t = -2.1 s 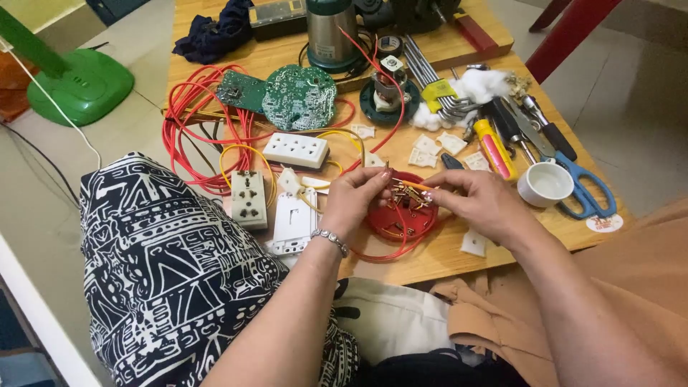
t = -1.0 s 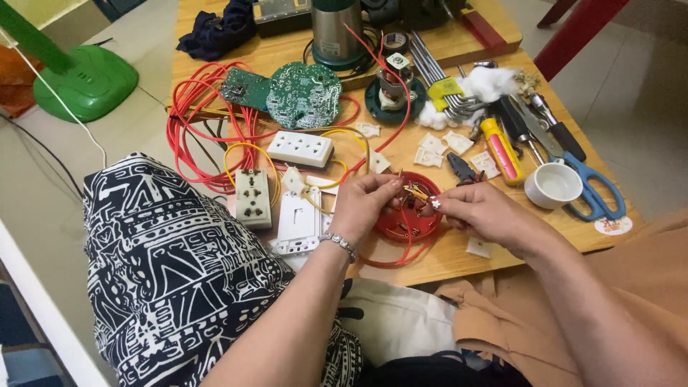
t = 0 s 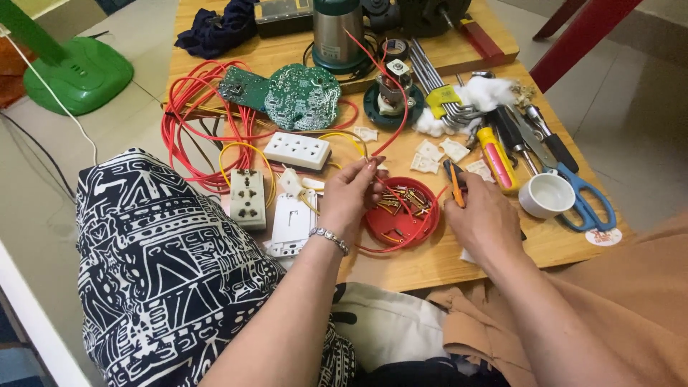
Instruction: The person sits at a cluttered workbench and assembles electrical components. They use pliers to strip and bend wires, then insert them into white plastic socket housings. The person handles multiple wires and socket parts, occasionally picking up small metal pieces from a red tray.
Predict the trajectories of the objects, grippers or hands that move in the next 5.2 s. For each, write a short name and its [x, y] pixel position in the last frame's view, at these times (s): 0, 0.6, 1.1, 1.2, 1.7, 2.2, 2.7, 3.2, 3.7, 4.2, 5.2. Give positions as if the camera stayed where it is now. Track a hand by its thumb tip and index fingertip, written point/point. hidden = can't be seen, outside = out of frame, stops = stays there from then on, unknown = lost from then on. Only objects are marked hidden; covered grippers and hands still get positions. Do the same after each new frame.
small orange screwdriver: [456, 187] hidden hidden hidden hidden [450, 211] [453, 187] [456, 163] [429, 191] [436, 188] [435, 165]
left hand: [372, 163]/[375, 160] [367, 159]/[373, 155] [391, 167]/[390, 164] [381, 176]/[383, 172] [390, 206]/[388, 197] [392, 204]/[391, 200] [392, 211]/[390, 205] [401, 190]/[398, 169] [385, 168]/[383, 162] [408, 177]/[405, 173] [413, 188]/[408, 184]
right hand: [451, 204]/[461, 181] [435, 183]/[434, 191] [425, 194]/[424, 199] [433, 196]/[432, 203] [429, 195]/[431, 196] [454, 201]/[455, 195] [443, 212]/[453, 209] [458, 181]/[463, 183] [428, 182]/[423, 186] [430, 181]/[432, 174] [426, 180]/[426, 183]

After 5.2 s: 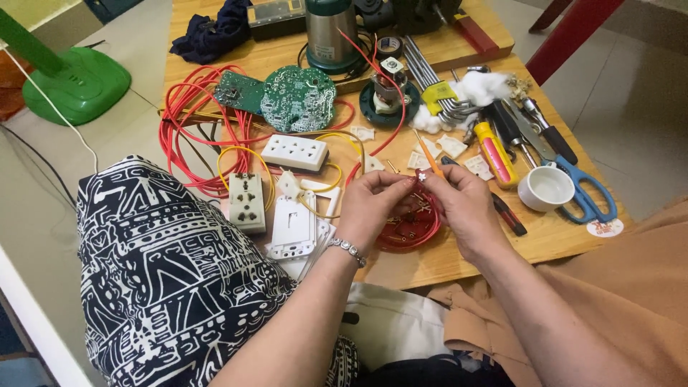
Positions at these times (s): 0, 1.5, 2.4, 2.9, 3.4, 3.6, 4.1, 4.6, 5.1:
small orange screwdriver: [431, 161] [437, 159] [449, 176] [467, 177] [430, 173] stops
left hand: [409, 185]/[405, 181] [403, 169]/[410, 181] [373, 164]/[376, 164] [371, 162]/[375, 163] [368, 164]/[371, 167] [370, 164]/[373, 165] [377, 164]/[377, 161] [379, 166]/[380, 157] [383, 165]/[381, 160]
right hand: [422, 177]/[423, 179] [427, 172]/[428, 176] [431, 184]/[440, 173] [443, 194]/[454, 185] [416, 190]/[413, 181] [413, 189]/[413, 190] stops

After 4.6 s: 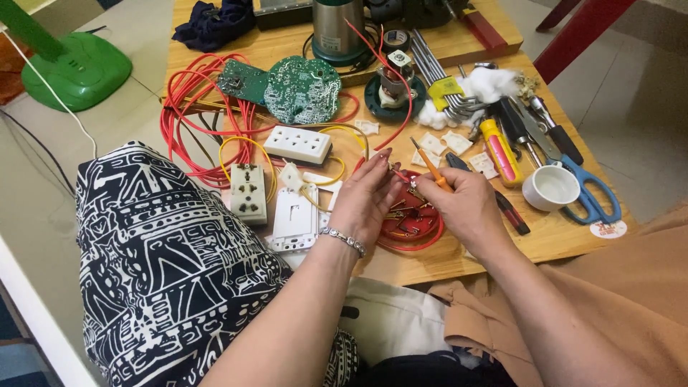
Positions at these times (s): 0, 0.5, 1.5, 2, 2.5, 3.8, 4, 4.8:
small orange screwdriver: [433, 170] [436, 169] [438, 168] [437, 169] [436, 172] [418, 180] [418, 181] [430, 192]
short red wire: [409, 249] [408, 249] [410, 249] [408, 249] [406, 250] [393, 256] stops
left hand: [382, 161]/[383, 152] [387, 161]/[384, 155] [387, 159]/[391, 162] [393, 163]/[393, 166] [388, 158]/[389, 160] [381, 169]/[380, 168] [381, 171]/[380, 170] [387, 179]/[386, 177]
right hand: [417, 184]/[418, 189] [417, 183]/[420, 189] [420, 183]/[419, 182] [414, 186]/[415, 183] [409, 188]/[414, 180] [439, 187]/[434, 184] [440, 188]/[434, 185] [436, 204]/[440, 194]

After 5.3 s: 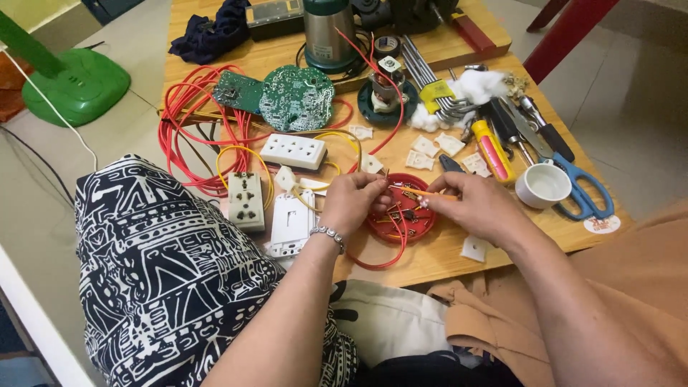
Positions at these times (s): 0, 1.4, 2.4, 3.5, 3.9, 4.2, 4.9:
left hand: [384, 182]/[385, 181] [388, 186]/[390, 184] [390, 181]/[392, 178] [395, 187]/[398, 185] stops
right hand: [434, 204]/[434, 201] [438, 211]/[432, 208] [438, 199]/[427, 201] [440, 204]/[429, 207] [437, 205]/[426, 215] [436, 199]/[427, 203] [435, 198]/[430, 214]

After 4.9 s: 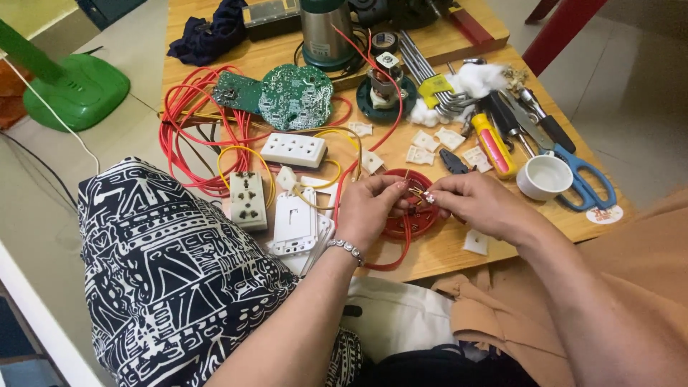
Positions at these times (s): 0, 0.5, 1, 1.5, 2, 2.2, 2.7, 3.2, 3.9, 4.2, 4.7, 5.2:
small orange screwdriver: [419, 193] [423, 189] [412, 187] [456, 187] [425, 223] stops
short red wire: [393, 266] [396, 265] [393, 264] [390, 254] [389, 248] [389, 247] [395, 257] [395, 260] [399, 258] [401, 257] [401, 239] [405, 239]
small white plastic socket housing: [420, 156] [420, 156] [420, 156] [420, 156] [420, 156] [420, 156] [420, 156] [422, 172] [373, 159] [364, 159] [371, 157] [373, 159]
left hand: [400, 187]/[401, 184] [405, 190]/[407, 185] [401, 183]/[404, 181] [388, 170]/[384, 171] [380, 171]/[377, 165] [375, 167]/[372, 164] [385, 173]/[380, 173] [383, 168]/[388, 172] [377, 162]/[373, 168] [369, 159]/[363, 164] [375, 162]/[360, 161] [380, 157]/[374, 144]
right hand: [436, 195]/[432, 210] [430, 195]/[451, 217] [426, 197]/[435, 216] [458, 185]/[465, 163] [449, 185]/[448, 174] [444, 186]/[438, 174] [438, 183]/[437, 172] [441, 179]/[443, 175] [417, 182]/[418, 182] [410, 217]/[420, 217] [411, 184]/[411, 179] [413, 181]/[419, 177]

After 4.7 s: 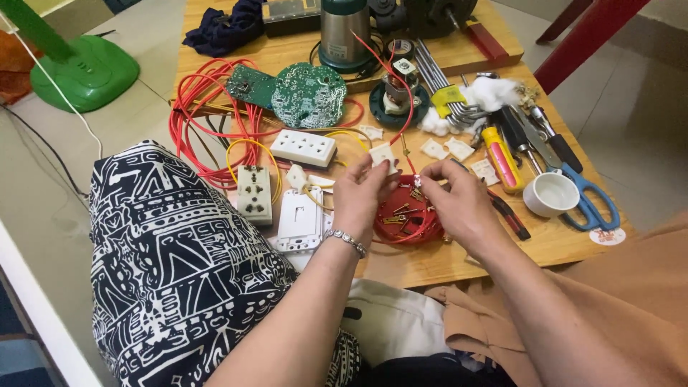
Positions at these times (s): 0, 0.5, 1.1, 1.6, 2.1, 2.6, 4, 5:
small white plastic socket housing: [383, 157] [385, 158] [395, 165] [406, 167] [409, 161] [408, 162] [409, 166] [407, 169]
left hand: [386, 162]/[369, 160] [392, 157]/[385, 145] [386, 155]/[391, 160] [398, 166]/[396, 159] [401, 162]/[398, 154] [403, 162]/[398, 156] [407, 163]/[396, 162] [397, 163]/[397, 165]

